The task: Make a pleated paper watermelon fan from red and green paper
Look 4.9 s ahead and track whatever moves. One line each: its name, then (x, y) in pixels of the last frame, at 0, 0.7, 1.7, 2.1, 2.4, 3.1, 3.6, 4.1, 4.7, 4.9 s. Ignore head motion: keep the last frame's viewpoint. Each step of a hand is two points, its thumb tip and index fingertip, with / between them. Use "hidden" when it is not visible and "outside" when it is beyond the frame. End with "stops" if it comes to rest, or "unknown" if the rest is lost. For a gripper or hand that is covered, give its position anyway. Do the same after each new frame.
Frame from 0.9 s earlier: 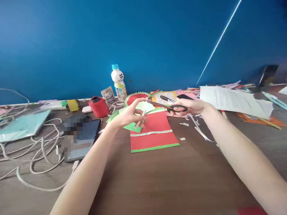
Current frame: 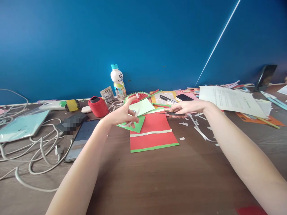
black-handled scissors: (168, 111) (168, 118) (175, 121) stops
narrow green and white paper strip: (151, 133) (151, 133) (153, 123) (142, 127) (142, 124) (142, 123) (142, 123) (149, 115) (152, 114) (152, 114)
left hand: (139, 121)/(137, 99) (136, 122)/(136, 108) (158, 125)/(157, 126) (157, 118)/(156, 122) (156, 117)/(154, 122) (155, 116)/(153, 121) (155, 115)/(151, 120) (154, 116)/(151, 121) (153, 117)/(150, 122) (155, 117)/(148, 121)

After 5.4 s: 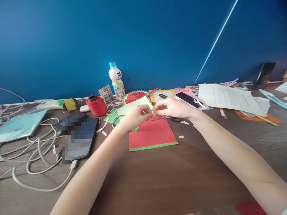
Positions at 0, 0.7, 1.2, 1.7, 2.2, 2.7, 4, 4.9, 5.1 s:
black-handled scissors: (170, 118) (170, 118) (170, 118) (167, 117) (167, 108) (160, 94) (160, 106) stops
thin roll of white tape: (120, 122) (122, 123) (124, 121) (119, 114) (119, 118) (130, 122) (131, 114) (133, 117) (133, 117)
narrow green and white paper strip: (152, 113) (146, 113) (155, 103) (141, 116) stops
left hand: (153, 114)/(151, 118) (131, 116)/(129, 116) (129, 122)/(130, 119) (125, 113)/(125, 104) (125, 115)/(128, 109) (135, 120)/(141, 114) (137, 110)/(138, 99) (139, 112)/(142, 99) (139, 112)/(143, 99)
right hand: (156, 114)/(156, 117) (161, 103)/(162, 107) (166, 103)/(166, 104) (179, 120)/(173, 115) (179, 109)/(173, 107) (154, 106)/(155, 102) (162, 113)/(165, 116) (162, 113)/(165, 115) (161, 112)/(167, 114)

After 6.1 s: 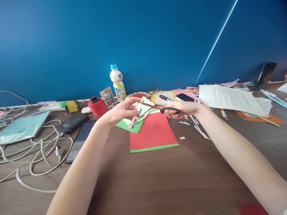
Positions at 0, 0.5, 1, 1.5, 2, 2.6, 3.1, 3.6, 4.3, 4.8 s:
black-handled scissors: (160, 108) (160, 109) (163, 116) (163, 122) (163, 128) stops
thin roll of white tape: (135, 119) (134, 120) (120, 123) (119, 123) (119, 123) (119, 123) hidden hidden hidden hidden
left hand: (140, 113)/(144, 102) (140, 114)/(143, 100) (131, 121)/(128, 103) (137, 118)/(138, 106) (140, 118)/(143, 107) (143, 119)/(148, 106) (143, 121)/(148, 118) (146, 120)/(148, 122) stops
right hand: (164, 112)/(171, 114) (164, 113)/(170, 116) (170, 120)/(168, 119) unknown

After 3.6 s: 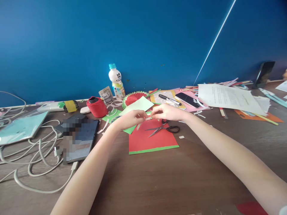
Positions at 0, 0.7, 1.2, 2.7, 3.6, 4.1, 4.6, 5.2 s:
narrow green and white paper strip: (143, 121) (140, 123) (145, 119) (146, 119) (147, 119) (147, 119) (148, 114) (149, 114)
left hand: (145, 120)/(147, 121) (148, 118)/(147, 121) (147, 118)/(147, 120) (146, 118)/(147, 122) (148, 119)/(147, 122) (148, 119)/(146, 122) (147, 113)/(147, 116) (146, 116)/(146, 121)

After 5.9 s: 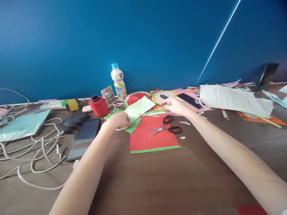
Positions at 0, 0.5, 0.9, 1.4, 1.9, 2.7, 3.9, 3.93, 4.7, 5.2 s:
black-handled scissors: (163, 128) (164, 127) (164, 127) (163, 126) (158, 111) (156, 112) (157, 113) (157, 113) (159, 131) (159, 131)
thin roll of white tape: (121, 125) (126, 119) (127, 117) (128, 118) (129, 119) (133, 120) (131, 122) (129, 122) (117, 123) (117, 122)
left hand: (131, 127)/(125, 125) (133, 118)/(133, 109) (136, 114)/(136, 109) (137, 113)/(135, 105) (138, 113)/(137, 105) (141, 115)/(141, 106) (139, 117)/(140, 103) (138, 118)/(138, 103) (130, 120)/(127, 106) (137, 111)/(137, 104)
right hand: (164, 107)/(160, 107) (171, 126)/(167, 122) (174, 130)/(167, 123) (172, 124)/(168, 122) (166, 116)/(158, 114) (160, 116)/(154, 114) (163, 117)/(155, 114) (163, 116)/(155, 114) (155, 119)/(155, 118) (156, 114)/(153, 115)

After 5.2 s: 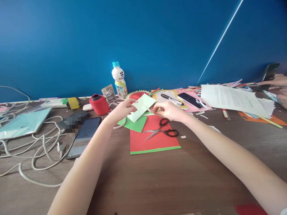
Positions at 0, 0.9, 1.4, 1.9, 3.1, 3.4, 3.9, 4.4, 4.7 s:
left hand: (138, 109)/(138, 103) (152, 113)/(150, 111) (153, 115)/(153, 112) (150, 113)/(150, 109) (148, 113)/(150, 108) (150, 115)/(152, 110) (152, 118)/(153, 109) stops
right hand: (157, 113)/(154, 114) (155, 108)/(151, 104) (152, 111)/(153, 110) (152, 111)/(153, 112) (155, 111)/(156, 111) (154, 112)/(156, 113) (153, 114)/(153, 113) (154, 115)/(152, 115) (154, 117)/(152, 115)

